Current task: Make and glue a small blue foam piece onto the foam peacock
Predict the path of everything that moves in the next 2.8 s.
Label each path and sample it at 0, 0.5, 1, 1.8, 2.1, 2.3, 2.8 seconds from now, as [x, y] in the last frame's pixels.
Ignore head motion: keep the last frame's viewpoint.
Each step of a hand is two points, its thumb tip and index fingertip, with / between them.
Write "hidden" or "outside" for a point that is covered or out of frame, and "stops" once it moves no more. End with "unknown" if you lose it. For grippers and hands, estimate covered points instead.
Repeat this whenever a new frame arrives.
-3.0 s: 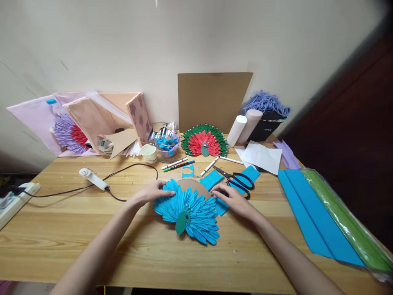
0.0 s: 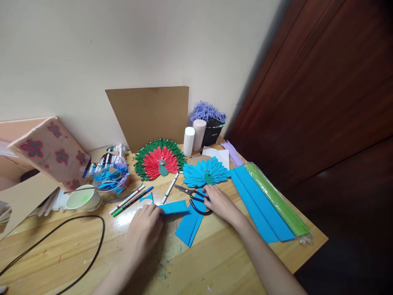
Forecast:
black scissors: [193, 196] [202, 194] [205, 192] [186, 214] stops
blue foam strip: [173, 208] [168, 197] [178, 218] [166, 196] [170, 199] [170, 199] [165, 195]
left hand: [159, 217]/[163, 218] [154, 190]/[160, 191] [179, 193]/[183, 192] [167, 183]/[161, 195] [173, 187]/[164, 199] [173, 187]/[165, 200] [165, 182]/[163, 190]
right hand: [205, 199]/[203, 196] [199, 199]/[202, 198] [188, 197]/[194, 197] [196, 202]/[181, 223] [196, 203]/[182, 220] [196, 205]/[183, 220] [187, 213]/[185, 222]

